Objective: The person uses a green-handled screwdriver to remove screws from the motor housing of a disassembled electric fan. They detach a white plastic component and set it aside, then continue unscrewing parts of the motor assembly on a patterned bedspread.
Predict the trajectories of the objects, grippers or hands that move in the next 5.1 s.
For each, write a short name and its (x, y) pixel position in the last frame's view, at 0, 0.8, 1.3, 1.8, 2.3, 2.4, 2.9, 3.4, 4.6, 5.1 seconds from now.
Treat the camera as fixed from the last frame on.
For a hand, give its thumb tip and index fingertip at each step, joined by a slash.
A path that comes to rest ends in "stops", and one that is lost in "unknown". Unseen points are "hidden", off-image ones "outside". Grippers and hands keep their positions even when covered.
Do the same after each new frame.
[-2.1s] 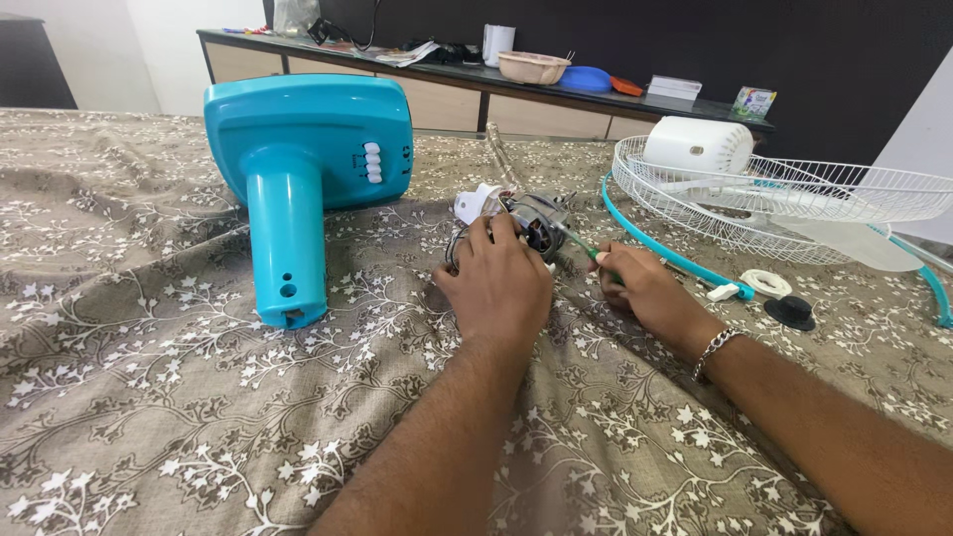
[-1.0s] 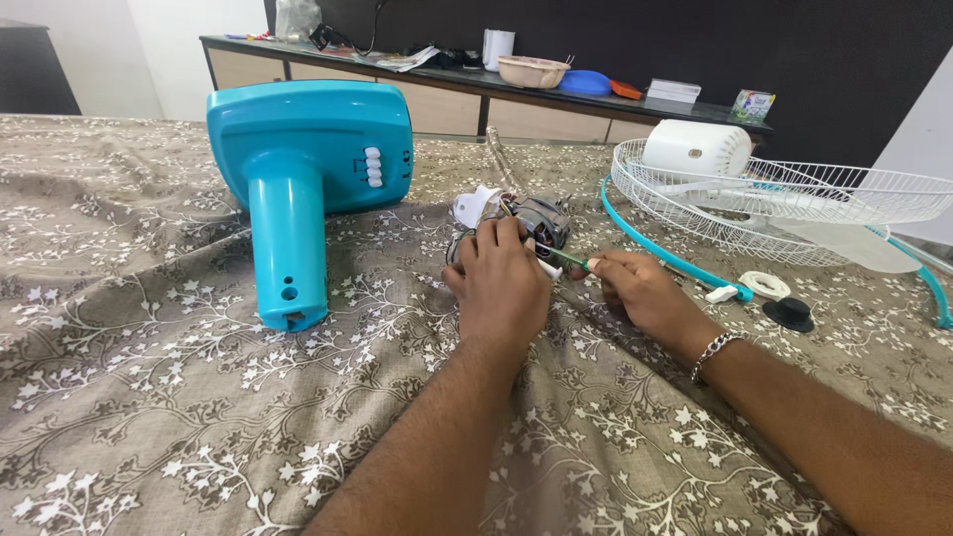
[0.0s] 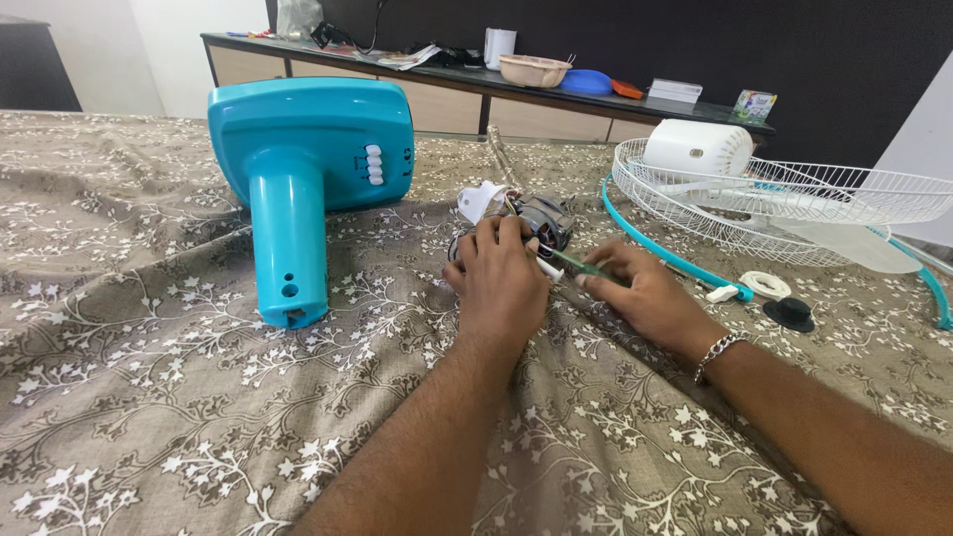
green-handled screwdriver: (581, 266) (583, 245) (579, 260) (575, 264) stops
left hand: (530, 249)/(523, 231) (523, 253)/(515, 247) (523, 247)/(510, 243) (513, 232)/(500, 226) (525, 241)/(512, 241) (523, 240)/(510, 242) (526, 248)/(517, 241) (528, 249)/(523, 241) (534, 255)/(527, 244) (532, 256)/(526, 240)
right hand: (589, 284)/(590, 274) (599, 254)/(578, 268) (594, 264)/(575, 279) (593, 266)/(572, 283) (588, 269)/(572, 283) (589, 270)/(571, 281) (588, 270)/(567, 286) (590, 268)/(569, 287) (591, 258)/(585, 295) (591, 261)/(585, 305)

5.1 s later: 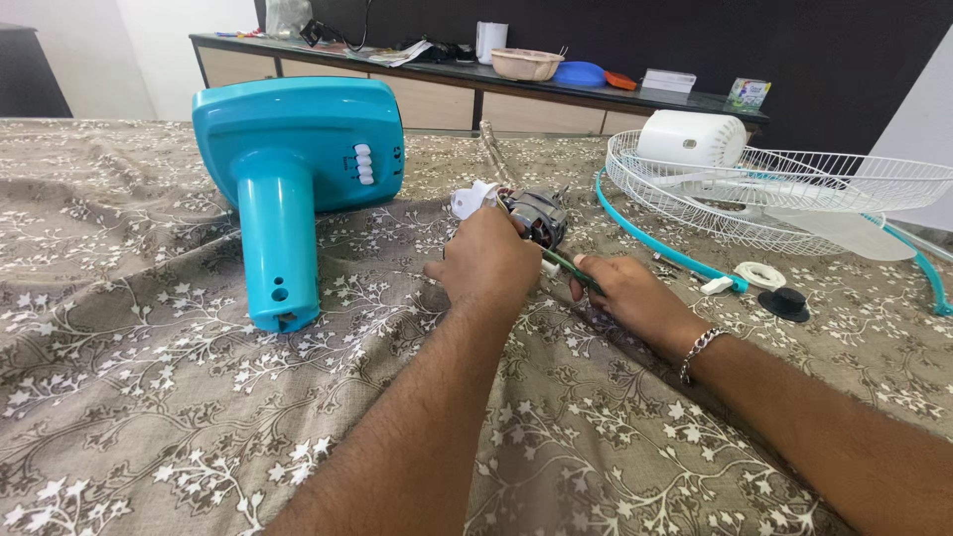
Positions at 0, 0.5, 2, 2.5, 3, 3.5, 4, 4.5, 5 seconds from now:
green-handled screwdriver: (567, 265) (569, 264) (563, 259) (565, 259) (561, 259) (578, 262) (627, 233) (610, 234) (581, 239)
left hand: (523, 253)/(518, 237) (522, 252)/(519, 236) (517, 247)/(510, 236) (517, 250)/(508, 234) (522, 253)/(516, 242) (524, 255)/(513, 239) (529, 255)/(496, 213) (530, 243)/(501, 225) (513, 229)/(494, 204)
right hand: (583, 258)/(579, 302) (584, 254)/(581, 300) (573, 260)/(569, 273) (574, 258)/(564, 272) (570, 271)/(565, 285) (566, 277)/(580, 268) (597, 234)/(582, 249) (594, 244)/(589, 255) (591, 249)/(573, 239)

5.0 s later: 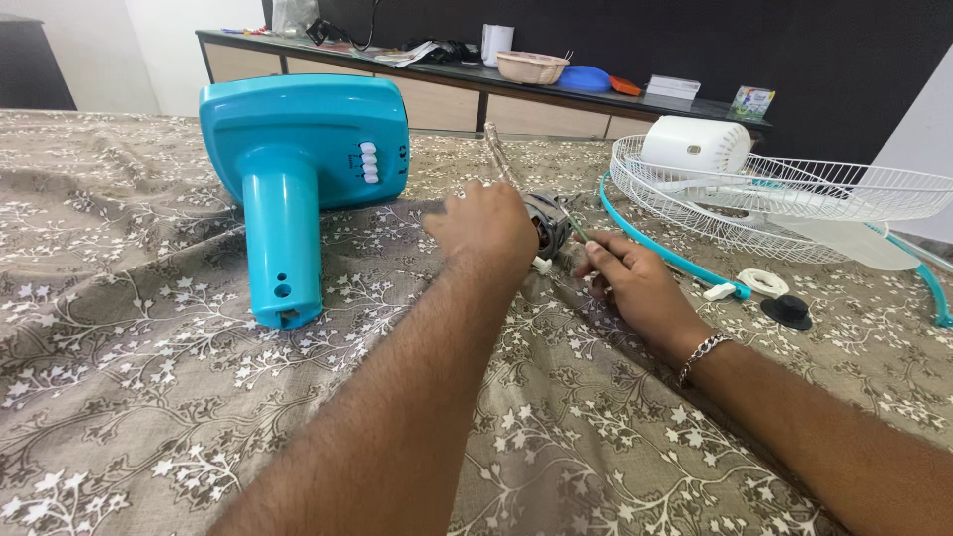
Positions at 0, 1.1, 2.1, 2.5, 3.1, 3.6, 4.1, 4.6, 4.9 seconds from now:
green-handled screwdriver: (584, 240) (575, 256) (563, 262) (566, 258) (573, 263) (565, 259) stops
left hand: (516, 228)/(497, 203) (514, 207)/(503, 199) (520, 239)/(507, 229) (520, 234)/(509, 226) (526, 239)/(512, 230) (523, 238)/(512, 231) (524, 240)/(511, 236) (539, 245)/(515, 237) (545, 252)/(517, 240)
right hand: (593, 250)/(575, 239) (585, 262)/(573, 259) (578, 263)/(574, 283) (581, 261)/(572, 273) (569, 272)/(574, 269) (570, 263)/(565, 258) (566, 265)/(563, 266) (561, 260)/(559, 262) (566, 249)/(566, 263)

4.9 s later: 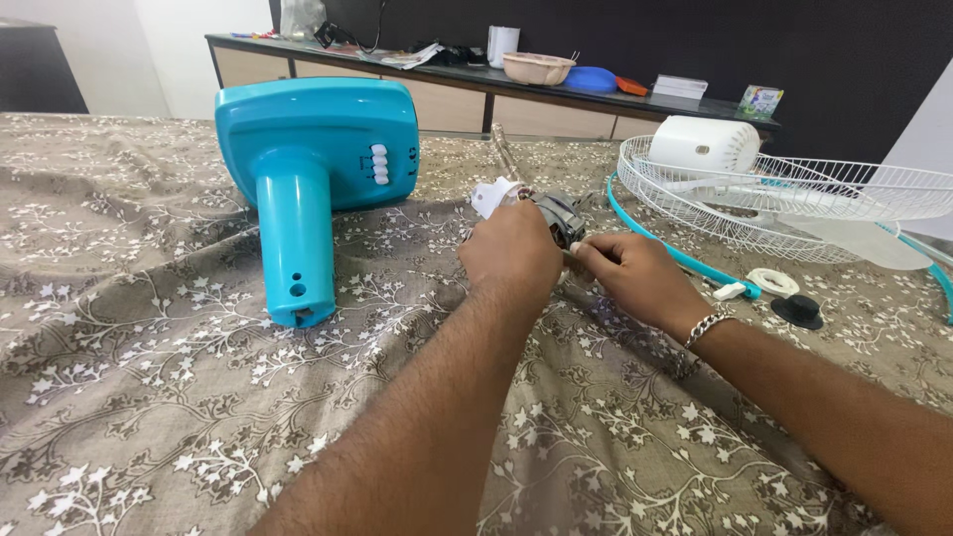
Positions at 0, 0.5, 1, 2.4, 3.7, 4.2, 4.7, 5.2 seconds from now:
green-handled screwdriver: (575, 253) (580, 257) (579, 257) (577, 224) (578, 220) (572, 219) (560, 219) (562, 220)
white plastic gear shaft with black cover: (563, 273) (562, 273) (561, 278) (554, 261) stops
left hand: (555, 253)/(527, 241) (557, 253)/(521, 236) (559, 262)/(521, 240) (542, 244)/(534, 242) (531, 231)/(526, 245) stops
right hand: (576, 251)/(577, 264) (571, 263)/(569, 249) (568, 267)/(565, 261) (552, 243)/(556, 249) (554, 234)/(560, 249) (552, 241)/(559, 244) (550, 233)/(565, 259) (547, 235)/(560, 251)

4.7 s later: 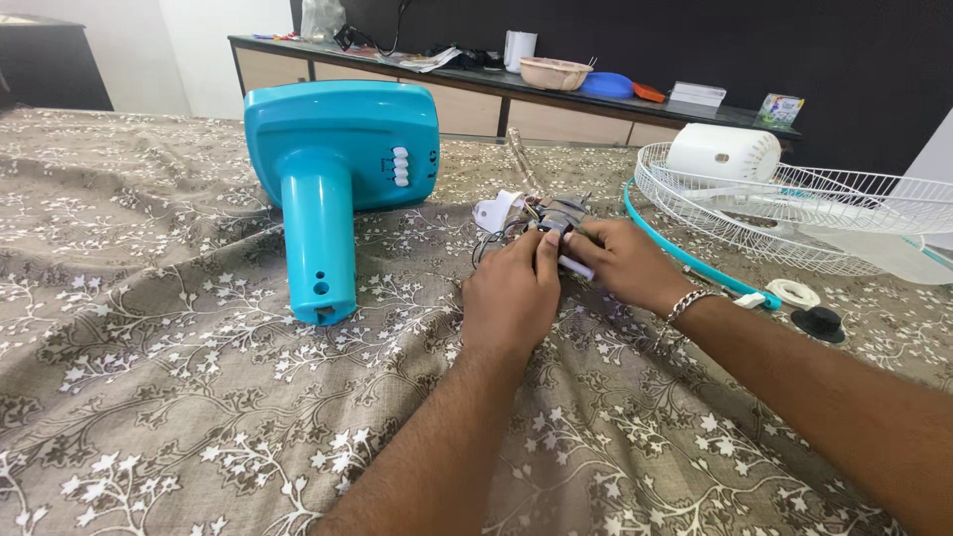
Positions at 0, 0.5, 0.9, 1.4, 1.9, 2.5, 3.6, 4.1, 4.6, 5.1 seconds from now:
green-handled screwdriver: (576, 223) (578, 224) (586, 226) (674, 229) (692, 255) (681, 250) (615, 233) (623, 233) (660, 226) (679, 269)
white plastic gear shaft with black cover: (569, 264) (566, 262) (569, 265) (570, 264) (567, 261) (545, 234) (558, 237) (563, 240) (591, 235) (638, 264)
left hand: (551, 236)/(543, 256) (548, 237)/(542, 247) (551, 236)/(543, 242) (560, 256)/(546, 242) (556, 271)/(547, 241) (537, 282)/(520, 215) (540, 281)/(544, 218) (551, 282)/(551, 217) (577, 289)/(573, 212) (636, 278)/(623, 252)
right hand: (566, 237)/(580, 263) (564, 239)/(575, 255) (566, 249)/(574, 251) (648, 253)/(657, 251) (676, 278)/(673, 277) (658, 271)/(663, 272) (573, 246)/(577, 240) (582, 249)/(587, 246) (628, 231)/(621, 245) (657, 239)/(650, 267)

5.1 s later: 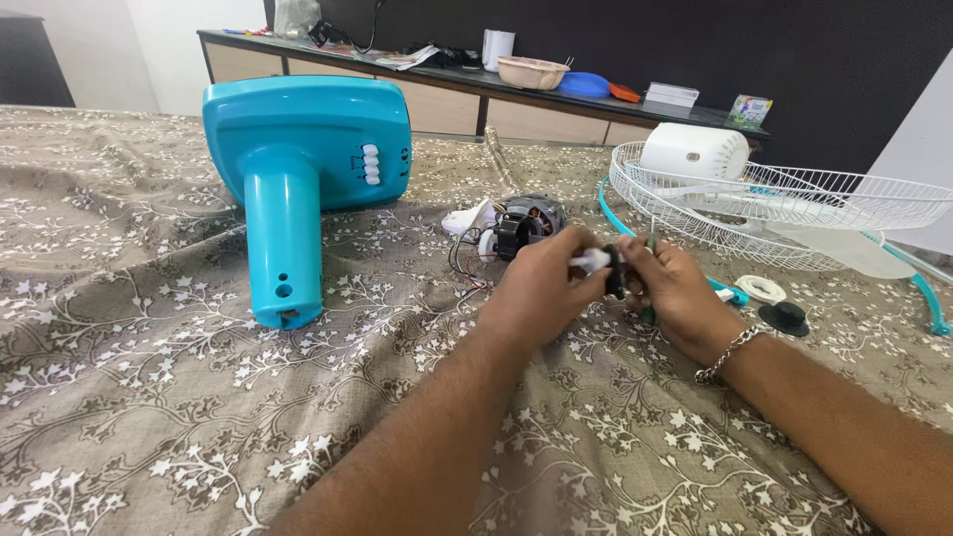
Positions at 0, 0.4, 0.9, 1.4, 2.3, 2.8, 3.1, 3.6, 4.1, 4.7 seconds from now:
green-handled screwdriver: (651, 268) (655, 268) (648, 275) (649, 278) (673, 271) (656, 256) (657, 257) hidden hidden hidden
white plastic gear shaft with black cover: (610, 264) (600, 254) (598, 254) (594, 256) (590, 241) (597, 255) (593, 255) (576, 263) (587, 257) (591, 253)
left hand: (608, 278)/(595, 252) (566, 257)/(569, 250) (604, 271)/(566, 264) (575, 242)/(547, 256) (571, 244)/(565, 272) (580, 250)/(571, 287) (577, 251)/(574, 276) (562, 241)/(557, 278) (559, 226)/(550, 274) (565, 234)/(556, 256)
right hand: (628, 239)/(622, 267) (630, 240)/(620, 257) (621, 256)/(617, 256) (627, 254)/(620, 261) (653, 233)/(661, 205) (627, 259)/(621, 238) (628, 258)/(629, 239) (619, 266)/(617, 288) (630, 258)/(624, 291) (631, 253)/(631, 286)

